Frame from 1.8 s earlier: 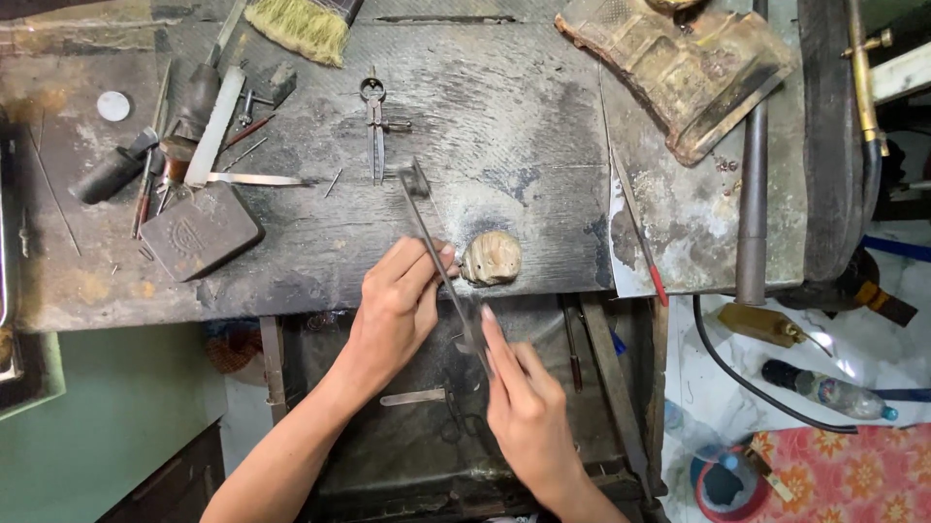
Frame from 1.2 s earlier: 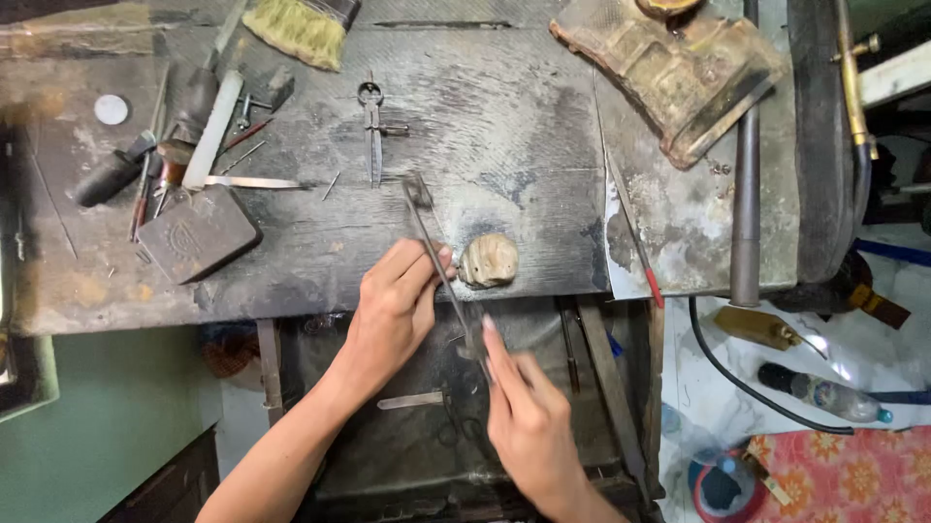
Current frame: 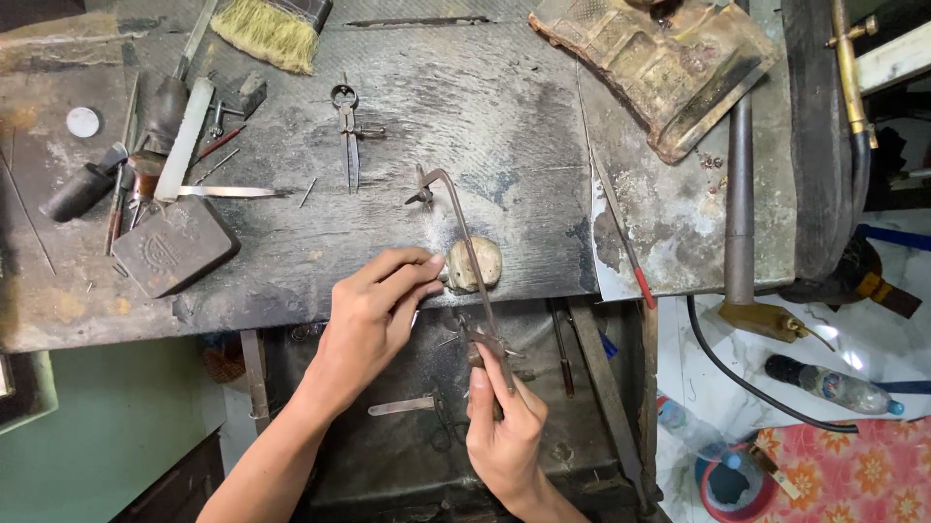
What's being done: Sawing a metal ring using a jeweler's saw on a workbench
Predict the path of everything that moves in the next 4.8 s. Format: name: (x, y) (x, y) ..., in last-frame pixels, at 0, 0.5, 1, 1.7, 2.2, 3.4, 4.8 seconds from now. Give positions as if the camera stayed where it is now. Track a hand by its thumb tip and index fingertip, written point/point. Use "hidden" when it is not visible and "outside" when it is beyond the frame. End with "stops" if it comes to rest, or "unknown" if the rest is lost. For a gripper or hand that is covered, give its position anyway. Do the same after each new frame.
jeweler's saw: (477, 276) (477, 271) (470, 268) (469, 256) (480, 319) (482, 300) (486, 317)
right hand: (479, 377)/(479, 345) (469, 369)/(472, 339) (468, 376)/(472, 341) (470, 369)/(470, 332) (477, 409)/(481, 372) (480, 398)/(483, 364) (479, 409)/(484, 372)

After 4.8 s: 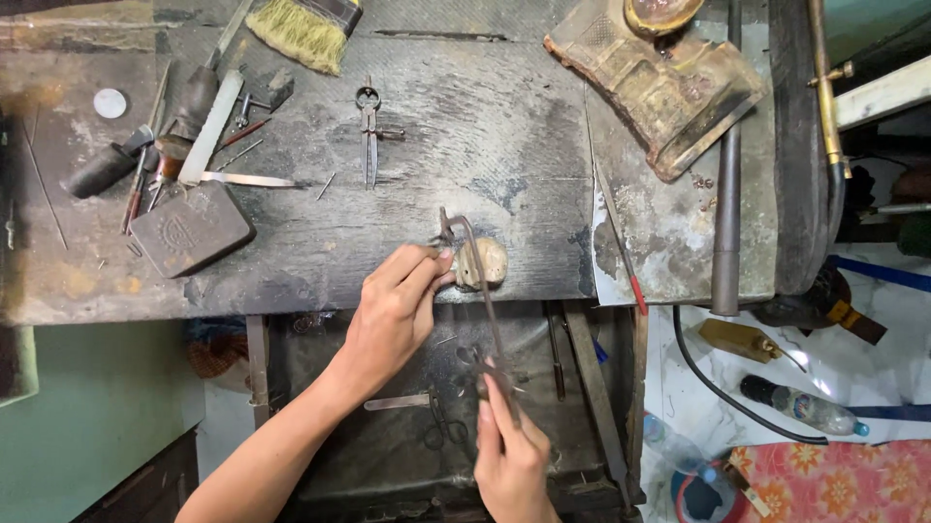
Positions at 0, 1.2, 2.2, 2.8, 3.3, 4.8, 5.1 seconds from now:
jeweler's saw: (490, 317) (489, 310) (481, 306) (483, 267) (483, 290) (486, 310) (485, 281)
right hand: (480, 404)/(486, 369) (480, 397)/(484, 363) (474, 388)/(478, 357) (475, 368)/(478, 331) (477, 384)/(481, 349) (481, 398)/(485, 362) (475, 377)/(478, 343)

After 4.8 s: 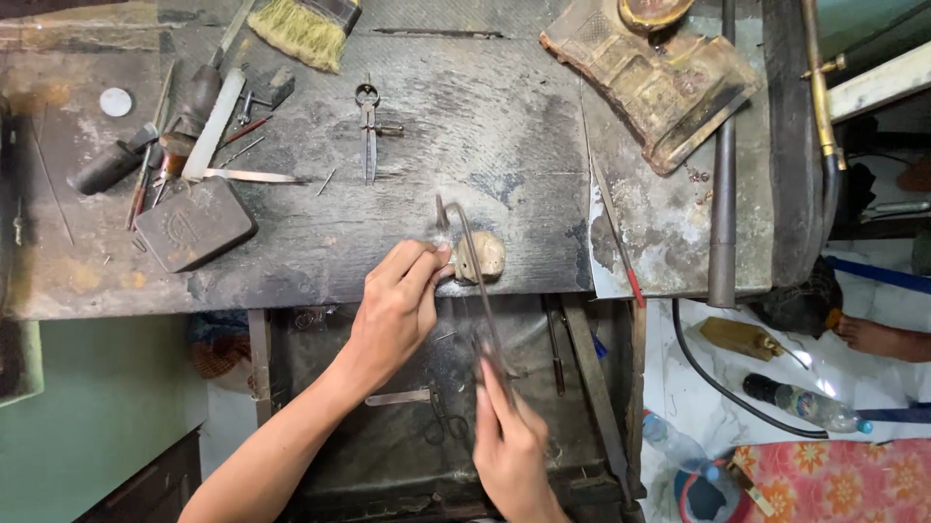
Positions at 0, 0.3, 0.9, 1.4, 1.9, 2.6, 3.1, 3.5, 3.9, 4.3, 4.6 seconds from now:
jeweler's saw: (484, 301) (484, 272) (564, 273) (534, 287) (536, 280) (548, 287) (545, 285) (544, 285) (525, 295) (491, 299) (509, 304)
silver metal ring: (452, 260) (455, 258) (449, 260) (437, 264) (431, 271) (411, 264) stops
white wax stick: (214, 123) (214, 123) (214, 123) (214, 123) (214, 123) (214, 123) (214, 123) (218, 113) (381, 251) (418, 318) (308, 183)
left hand: (445, 262)/(443, 269) (445, 261)/(446, 267) (443, 262)/(444, 254) (433, 275)/(429, 263) (432, 289)/(417, 275) (424, 278)/(411, 259) (391, 286)/(387, 253) (230, 149)/(184, 138) (355, 263)/(368, 247) (407, 315)/(429, 309) (299, 209)/(300, 182)
right hand: (480, 387)/(484, 352) (475, 367)/(477, 333) (528, 376)/(537, 350) (524, 379)/(533, 350) (522, 377)/(531, 350) (527, 381)/(540, 352) (524, 382)/(537, 355) (524, 383)/(536, 353) (504, 391)/(515, 362) (489, 393)/(496, 368) (489, 399)/(497, 374)

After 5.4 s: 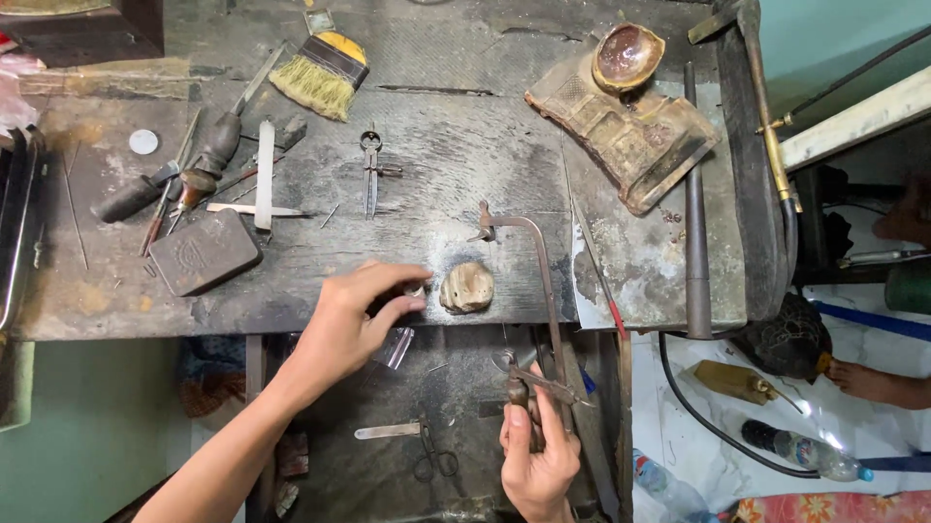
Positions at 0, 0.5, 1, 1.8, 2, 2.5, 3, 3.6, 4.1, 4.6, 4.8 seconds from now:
jeweler's saw: (553, 317) (551, 316) (537, 312) (535, 313) (516, 307) (451, 303) (446, 294) (440, 282) (446, 300) (451, 307) (448, 308)
silver metal ring: (416, 289) (418, 258) (430, 266) (433, 273) stops
left hand: (421, 301)/(428, 279) (427, 270)/(427, 251) (430, 286)/(429, 255) (431, 284)/(425, 242) (437, 281)/(432, 256) (432, 276)/(432, 270) (429, 277)/(427, 279) stops
right hand: (518, 411)/(532, 375) (518, 412)/(532, 379) (505, 409)/(519, 379) (497, 413)/(519, 376) (488, 411)/(512, 368) (467, 377)/(474, 348) (461, 369)/(466, 342) (457, 365)/(462, 334) (464, 378)/(465, 346) (468, 385)/(471, 358) (465, 388)/(470, 358)

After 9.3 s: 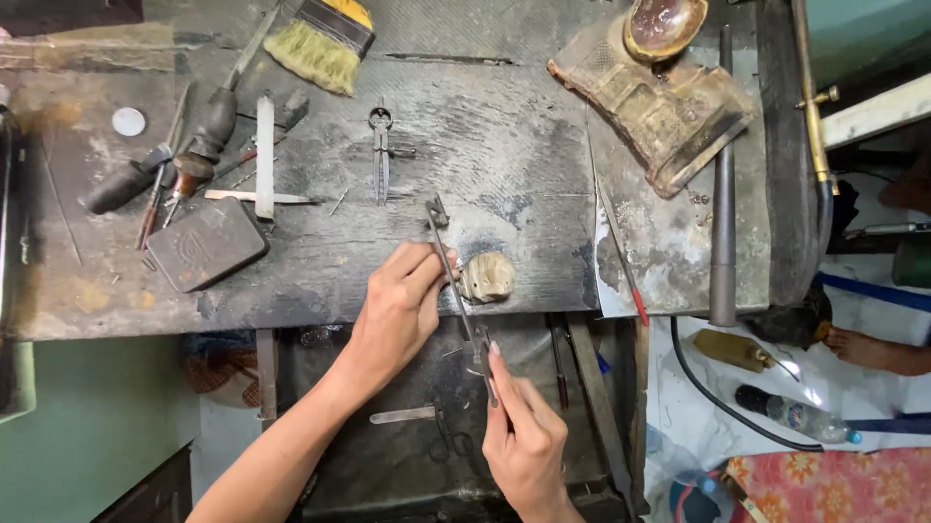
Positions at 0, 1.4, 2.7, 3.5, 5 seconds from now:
jeweler's saw: (460, 304) (480, 311) (481, 274) (485, 275) (483, 304)
left hand: (448, 267)/(450, 267) (456, 270)/(456, 260) (458, 283)/(460, 276) (461, 283)/(461, 281) (458, 277)/(455, 286)
right hand: (495, 383)/(495, 349) (502, 395)/(506, 365) (480, 374)/(483, 343) (480, 378)/(484, 346) (475, 395)/(482, 361)

